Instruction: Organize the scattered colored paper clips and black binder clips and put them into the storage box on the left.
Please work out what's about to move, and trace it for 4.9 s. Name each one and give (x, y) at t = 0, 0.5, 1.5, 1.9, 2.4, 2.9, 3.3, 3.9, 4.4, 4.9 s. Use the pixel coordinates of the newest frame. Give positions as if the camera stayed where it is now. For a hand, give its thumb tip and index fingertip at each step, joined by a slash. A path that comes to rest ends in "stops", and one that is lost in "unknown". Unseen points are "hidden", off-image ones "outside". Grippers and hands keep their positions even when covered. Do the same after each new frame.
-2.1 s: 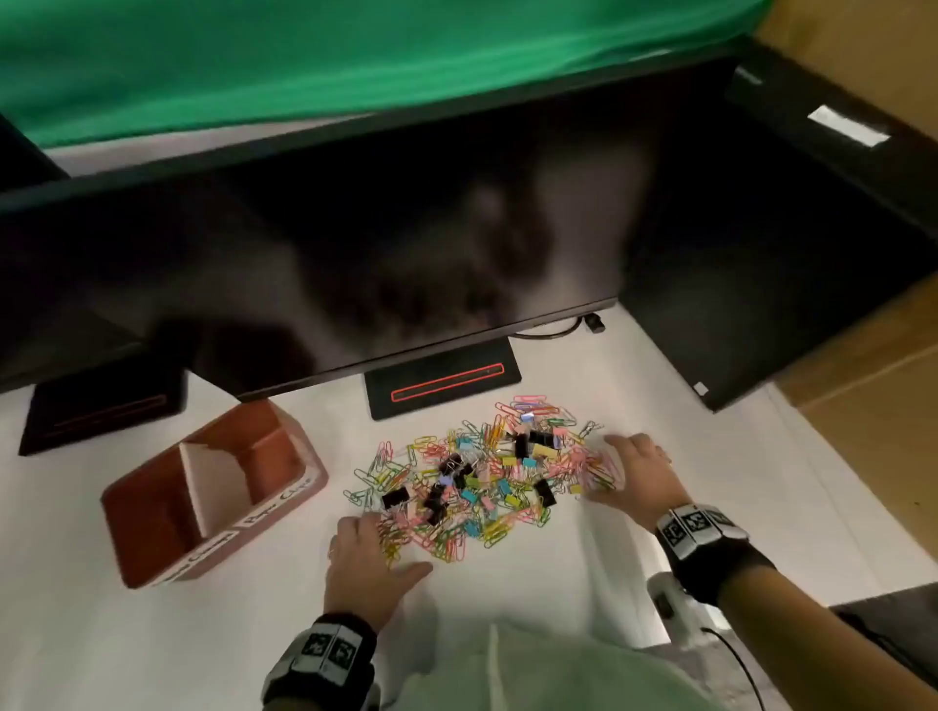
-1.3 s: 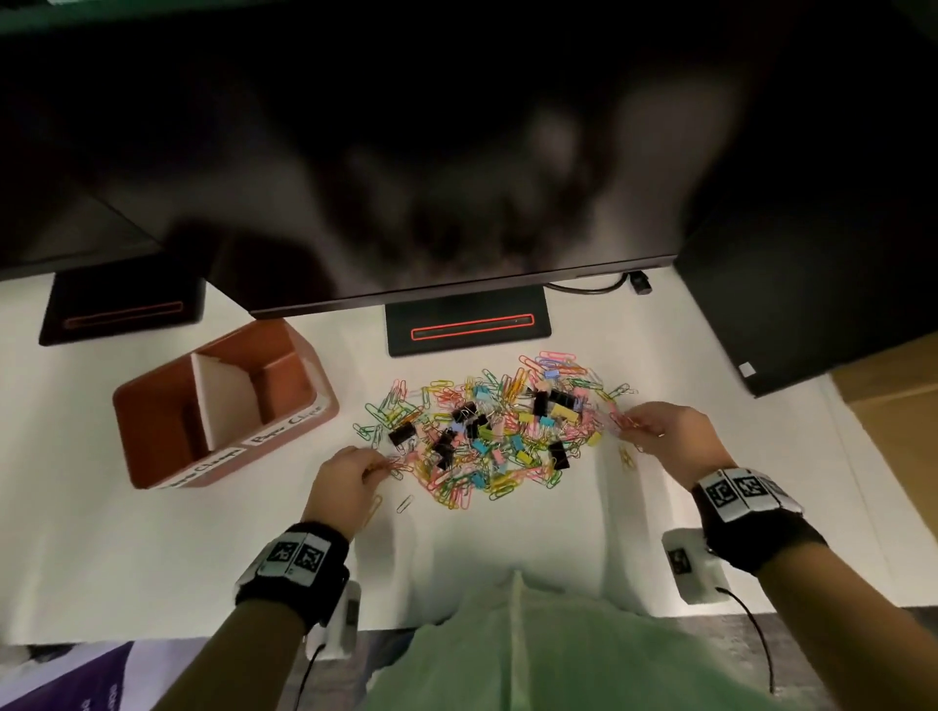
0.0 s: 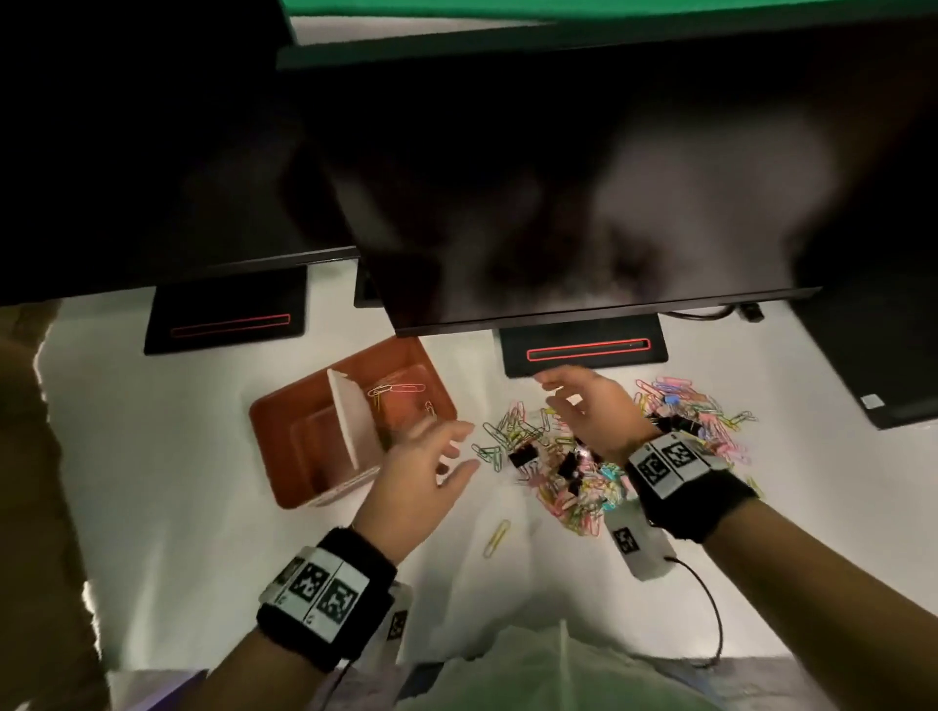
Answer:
bunch of green paper clips: (494, 441) (494, 445) (495, 453) (477, 449) (371, 380) hidden hidden hidden hidden hidden
small bunch of colored paper clips: hidden hidden (525, 446) (523, 434) (386, 377) hidden hidden hidden hidden hidden
left hand: (474, 460)/(476, 426) (503, 459)/(505, 417) (498, 463)/(493, 460) (471, 458)/(467, 457) (374, 394)/(365, 389) (475, 484)/(486, 451) (483, 465)/(488, 451) (482, 468)/(483, 456) (481, 485)/(481, 481) (504, 485)/(501, 476)
right hand: (553, 395)/(535, 375) (540, 433)/(502, 410) (534, 444)/(522, 442) (532, 438)/(522, 435) (385, 378)/(385, 363) (487, 414)/(478, 403) (476, 419)/(473, 419) (521, 465)/(509, 446) (541, 436)/(525, 438) (573, 415)/(564, 410)

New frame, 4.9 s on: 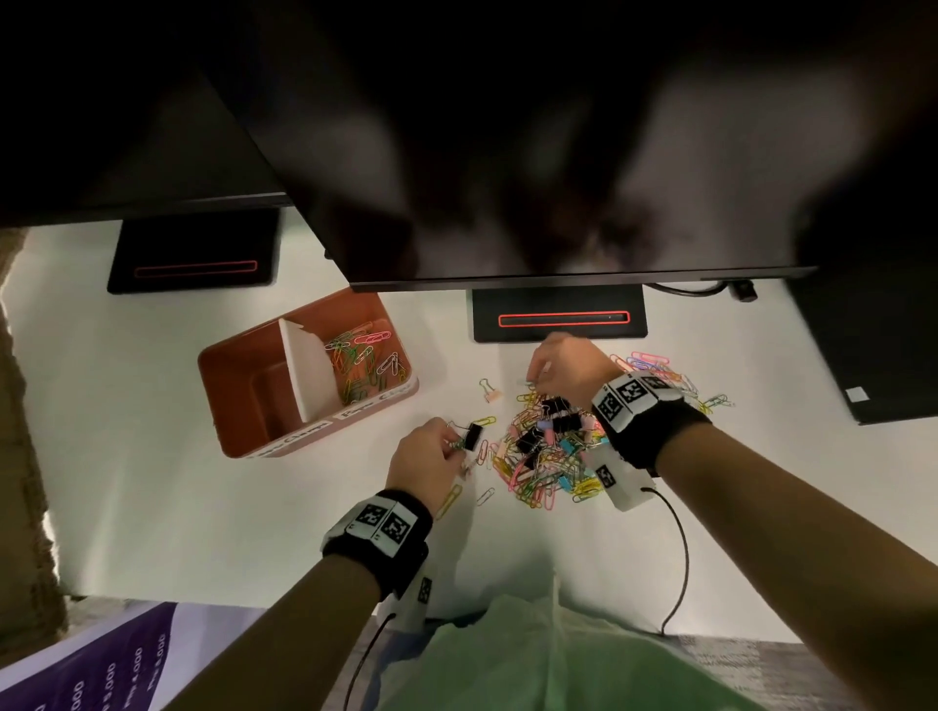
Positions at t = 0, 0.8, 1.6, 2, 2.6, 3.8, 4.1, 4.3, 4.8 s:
black binder clip: (472, 435) (465, 418) stops
bunch of black binder clips: (531, 441) (531, 441) (531, 441) (528, 448) (549, 375) (538, 361) stops
left hand: (460, 451)/(458, 441) (432, 449)/(439, 444) (387, 403)/(388, 379) (480, 484)/(484, 458) (489, 462)/(479, 436) (484, 476)/(492, 467) (490, 460)/(490, 457) (488, 457)/(484, 459) (487, 452)/(487, 449)
right hand: (538, 386)/(529, 380) (513, 398)/(505, 395) (467, 365)/(461, 356) (523, 480)/(495, 431) (531, 384)/(528, 360) (525, 427)/(517, 425) (529, 426)/(510, 418) (529, 429)/(520, 430) (527, 425)/(515, 428)

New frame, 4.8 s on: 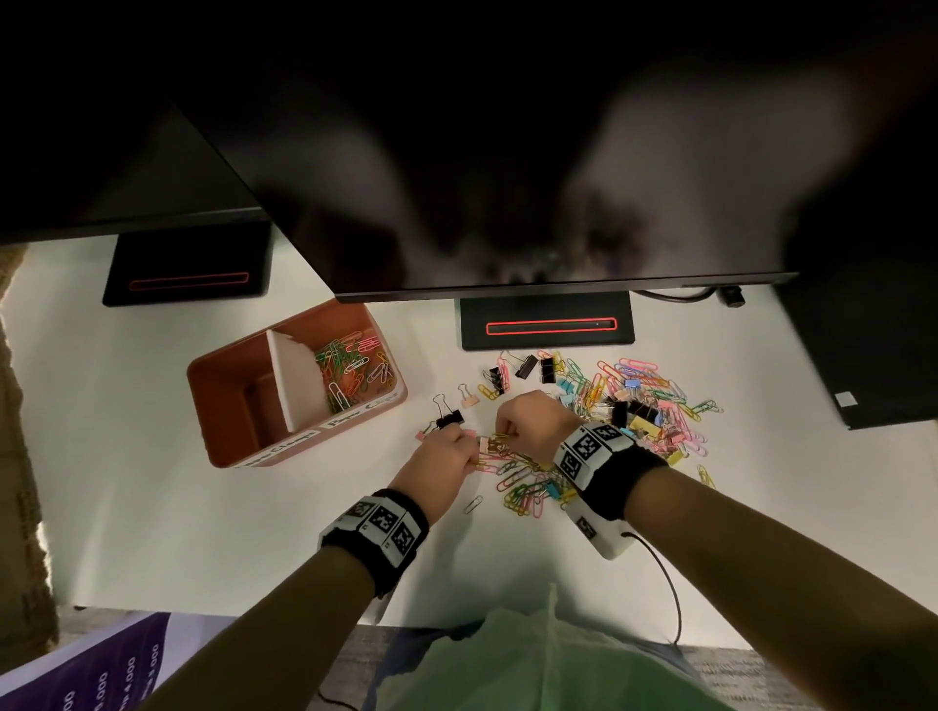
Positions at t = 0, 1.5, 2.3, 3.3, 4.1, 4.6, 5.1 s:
large yellow paper clip: hidden (445, 497) (480, 498) (492, 395) (419, 378) (317, 369) hidden
orange paper clips: hidden hidden (486, 450) (505, 386) (475, 373) (342, 354) hidden
left hand: (474, 459)/(475, 456) (447, 498)/(441, 494) (476, 488)/(474, 492) (488, 401)/(487, 394) (422, 389)/(419, 384) (335, 380)/(333, 354) (515, 438)/(529, 394)
right hand: (514, 432)/(503, 435) (482, 443)/(478, 430) (491, 447)/(487, 446) (519, 388)/(509, 381) (475, 378)/(470, 373) (344, 367)/(343, 339) (593, 358)/(577, 343)

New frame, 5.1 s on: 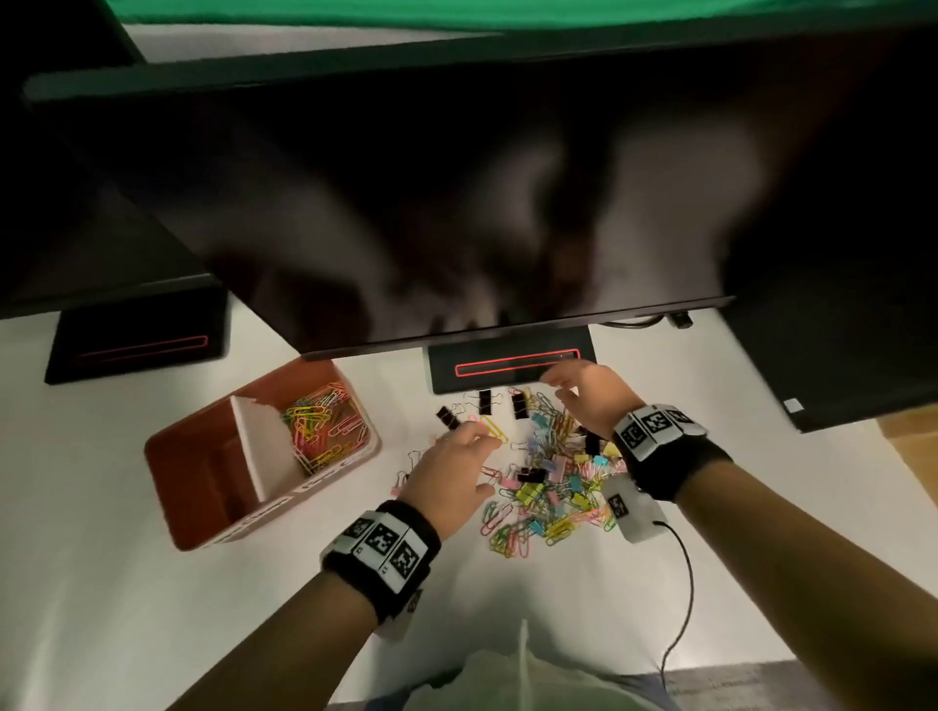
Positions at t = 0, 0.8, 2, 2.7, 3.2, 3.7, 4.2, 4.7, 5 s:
left hand: (494, 480)/(503, 434) (480, 454)/(495, 442) (464, 441)/(475, 434) (341, 418)/(343, 393) (495, 468)/(485, 432) (483, 460)/(482, 434) (475, 457)/(488, 451) (457, 466)/(466, 454) (458, 466)/(477, 463)
right hand: (561, 391)/(543, 378) (548, 407)/(521, 398) (530, 402)/(515, 400) (419, 393)/(412, 376) (524, 415)/(515, 396) (516, 416)/(505, 409) (517, 426)/(504, 424) (510, 424)/(507, 424) (507, 427)/(500, 434)

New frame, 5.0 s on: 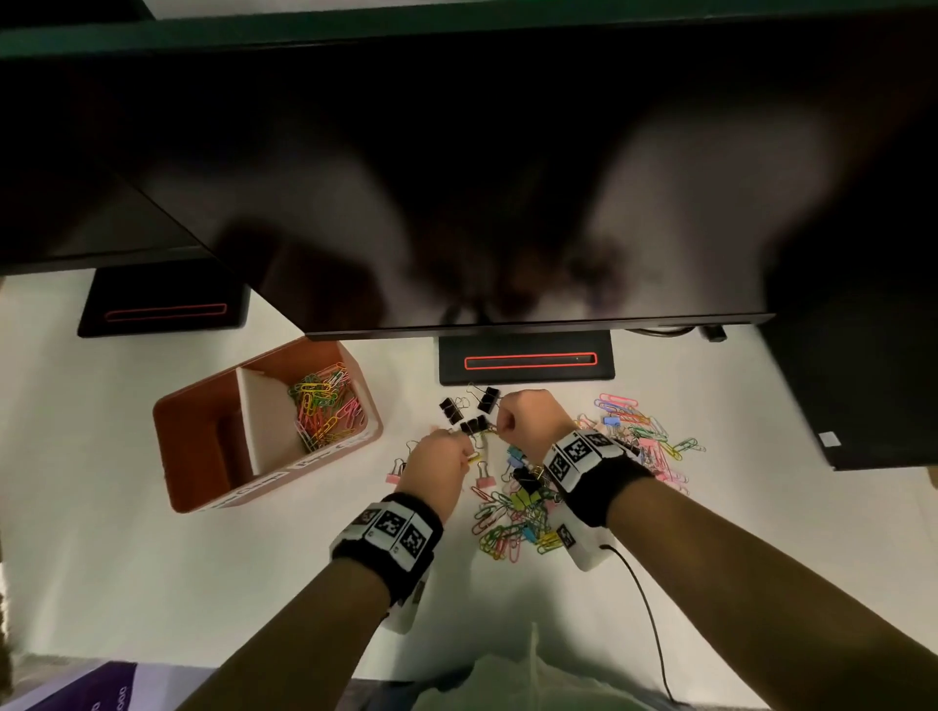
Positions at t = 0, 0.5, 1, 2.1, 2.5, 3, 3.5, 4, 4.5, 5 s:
yellow paper clips: (472, 457) (418, 424) (350, 382) hidden hidden hidden hidden hidden hidden hidden
yellow-orange paper clip: (491, 428) (518, 410) (416, 378) hidden hidden hidden hidden hidden hidden hidden
bunch of green paper clips: hidden hidden hidden hidden hidden hidden (494, 497) (308, 394) (300, 388) hidden
bunch of yellow paper clips: hidden hidden hidden hidden hidden hidden (556, 506) (373, 393) (330, 393) hidden
black binder clip: (525, 478) (525, 478) hidden (531, 480) (506, 432) stops
left hand: (456, 460)/(476, 460) (455, 455)/(471, 448) (350, 391)/(355, 389) (539, 522)/(544, 468) (503, 460)/(509, 417) (513, 553)/(503, 499) (488, 503)/(488, 492) (312, 415)/(311, 418) (249, 357)/(297, 376) (492, 510)/(487, 479)
right hand: (510, 427)/(503, 433) (531, 408)/(526, 410) (440, 382)/(434, 386) (561, 545)/(566, 520) (576, 514)/(560, 462) (556, 535)/(541, 507) (560, 505)/(552, 493) (385, 401)/(383, 393) (337, 393)/(331, 380) (561, 522)/(551, 501)

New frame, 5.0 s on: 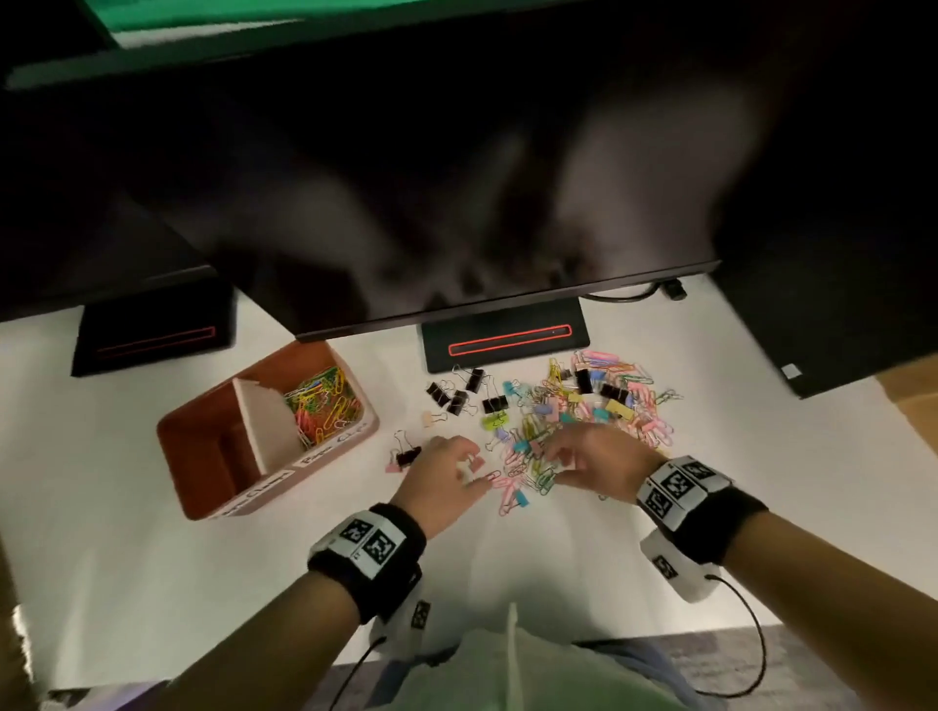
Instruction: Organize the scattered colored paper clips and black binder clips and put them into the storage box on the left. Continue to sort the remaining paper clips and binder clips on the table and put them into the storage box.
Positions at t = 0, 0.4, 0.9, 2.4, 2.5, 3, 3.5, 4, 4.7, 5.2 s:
bunch of pink paper clips: (507, 488) (507, 488) (504, 472) (403, 438) (360, 409) (288, 420) hidden hidden hidden hidden
blue binder clip: (520, 498) (520, 498) (511, 479) (523, 498) stops
left hand: (490, 476)/(482, 451) (529, 514)/(508, 455) (503, 478)/(503, 464) (416, 438)/(417, 435) (365, 413)/(367, 412) (262, 393)/(274, 371) (494, 462)/(495, 435) (510, 451)/(504, 438) (471, 437)/(482, 433) (496, 440)/(483, 439)
right hand: (556, 479)/(545, 463) (545, 481)/(518, 443) (540, 468)/(538, 463) (512, 455)/(507, 457) (482, 441)/(476, 445) (297, 414)/(294, 382) (547, 431)/(527, 410) (557, 437)/(540, 413) (541, 424)/(534, 424) (563, 443)/(557, 438)

